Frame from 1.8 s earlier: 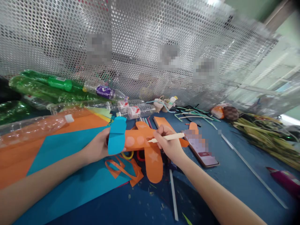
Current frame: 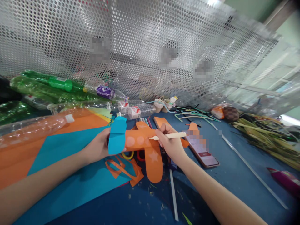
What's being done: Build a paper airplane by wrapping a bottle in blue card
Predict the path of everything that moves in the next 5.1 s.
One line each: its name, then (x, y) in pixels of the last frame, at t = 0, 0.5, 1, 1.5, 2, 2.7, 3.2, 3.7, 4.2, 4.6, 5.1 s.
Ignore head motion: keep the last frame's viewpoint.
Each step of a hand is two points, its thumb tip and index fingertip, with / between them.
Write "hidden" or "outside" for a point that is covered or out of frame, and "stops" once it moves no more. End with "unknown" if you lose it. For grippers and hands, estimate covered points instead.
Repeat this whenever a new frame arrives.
right hand: (155, 130)/(163, 137) (156, 129)/(164, 136) (157, 130)/(165, 136) (157, 129)/(166, 136) (159, 129)/(167, 135) (159, 125)/(165, 135) (157, 127)/(164, 137) stops

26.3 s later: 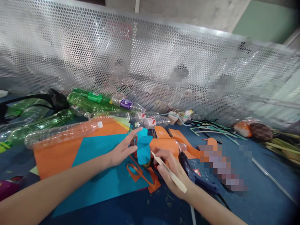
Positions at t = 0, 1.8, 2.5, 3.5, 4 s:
cream marker pen: (169, 173) (163, 156) (156, 163) (157, 157) (162, 157)
left hand: (139, 146)/(141, 128) (139, 151)/(145, 140) (139, 149)/(146, 142) unknown
right hand: (159, 164)/(155, 159) (155, 147)/(162, 155) (147, 154)/(155, 161) (148, 150)/(154, 156) (153, 149)/(161, 156)

